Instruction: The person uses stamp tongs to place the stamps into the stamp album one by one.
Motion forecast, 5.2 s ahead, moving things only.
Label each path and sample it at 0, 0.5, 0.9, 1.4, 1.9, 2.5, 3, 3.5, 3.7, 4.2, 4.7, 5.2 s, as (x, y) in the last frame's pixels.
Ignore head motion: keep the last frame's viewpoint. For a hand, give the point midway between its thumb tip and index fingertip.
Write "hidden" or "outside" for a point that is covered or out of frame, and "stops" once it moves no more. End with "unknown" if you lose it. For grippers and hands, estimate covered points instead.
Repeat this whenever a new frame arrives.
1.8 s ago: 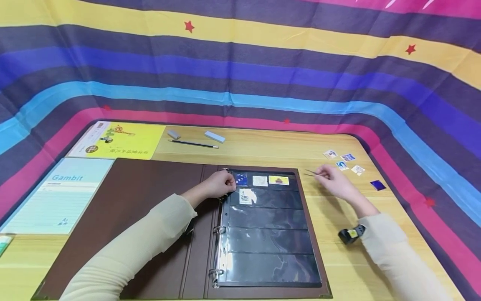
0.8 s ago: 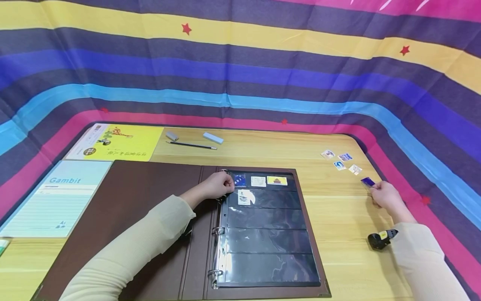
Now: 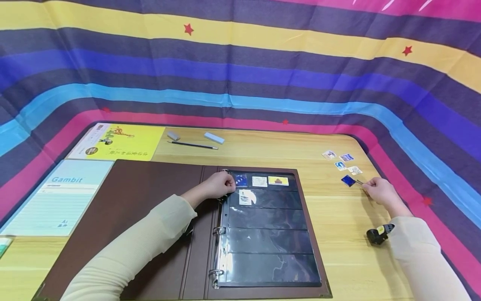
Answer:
metal stamp tongs: (358, 182) (353, 185) (333, 172) (277, 174) (266, 184) (266, 187) (267, 188) (305, 167) (333, 163) (358, 174) (361, 177) (364, 180)
dark blue stamp: (348, 181) (342, 185) (320, 174) (267, 180) (258, 190) (259, 196) stops
right hand: (368, 187) (362, 188) (340, 175) (285, 176) (273, 185) (272, 186) (273, 187) (312, 170) (340, 167) (366, 179) unknown

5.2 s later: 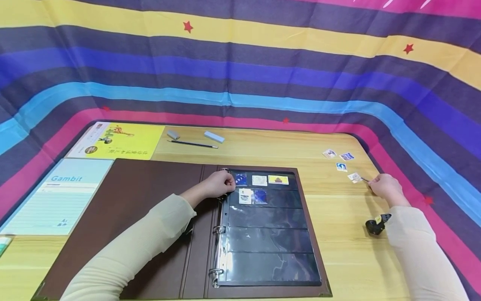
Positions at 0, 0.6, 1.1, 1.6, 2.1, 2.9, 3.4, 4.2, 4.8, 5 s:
metal stamp tongs: (365, 179) (355, 170) (300, 172) (281, 179) (283, 187) (289, 180) (340, 168) (349, 167) (349, 169) (342, 166)
white stamp with branch drawing: (355, 177) (342, 169) (288, 176) (272, 187) (275, 195) stops
white stamp with light blue swirl: (342, 166) (342, 166) (342, 166) (342, 166) (342, 166) (342, 166) (342, 166) (341, 167) (339, 170) (331, 168)
right hand: (374, 187) (364, 174) (307, 175) (288, 181) (288, 188) (296, 181) (346, 168) (357, 170) (358, 171) (350, 168)

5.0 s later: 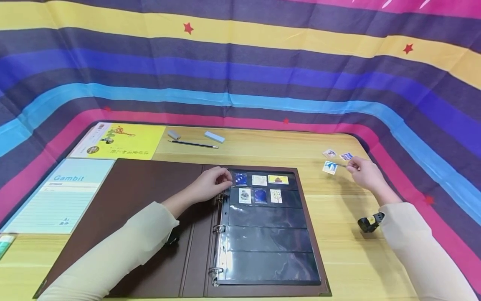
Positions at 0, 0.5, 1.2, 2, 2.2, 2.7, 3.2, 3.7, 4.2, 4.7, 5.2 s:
metal stamp tongs: (342, 166) (289, 177) (258, 193) (254, 205) (253, 206) (272, 182) (329, 156) (330, 161) (326, 162) (327, 168) (330, 164)
white stamp with light blue swirl: (330, 167) (278, 182) (249, 199) (244, 213) stops
cream stamp with figure: (330, 153) (330, 153) (330, 153) (330, 153) (330, 153) (330, 153) (330, 153) (327, 156) (321, 161) stops
left hand: (230, 186) (235, 209) stops
right hand: (350, 168) (296, 179) (264, 194) (259, 204) (258, 205) (280, 183) (335, 158) (336, 164) (332, 164) (336, 171) (338, 168)

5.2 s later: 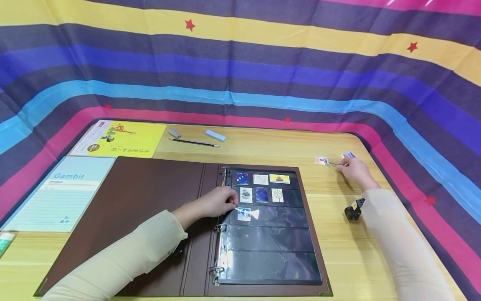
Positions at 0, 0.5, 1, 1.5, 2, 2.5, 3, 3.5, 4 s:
metal stamp tongs: (332, 164) (321, 163) (318, 156) (323, 160) (313, 160) (273, 182) (271, 199) (269, 198) (273, 203)
cream stamp with figure: (322, 161) (314, 161) (315, 162) (316, 168) (303, 167) (264, 191) (263, 209) (264, 212) (266, 214)
right hand: (340, 168) (328, 165) (325, 158) (331, 160) (320, 162) (280, 184) (277, 200) (275, 199) (278, 202)

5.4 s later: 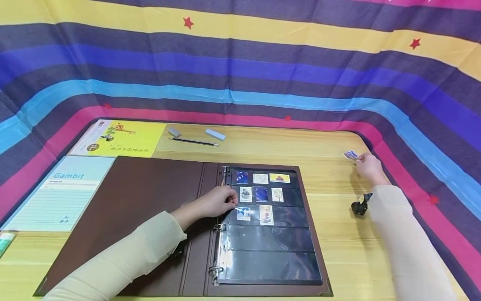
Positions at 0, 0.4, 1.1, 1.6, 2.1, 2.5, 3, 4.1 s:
metal stamp tongs: (353, 160) (347, 162) (344, 165) (339, 166) (308, 171) (291, 191) (293, 204) (290, 204)
violet-blue stamp with white border: (350, 156) (343, 157) (333, 164) (329, 169) (297, 177) (283, 199) (285, 213) (285, 216)
right hand: (361, 161) (356, 165) (355, 169) (349, 169) (318, 175) (300, 193) (302, 205) (298, 205)

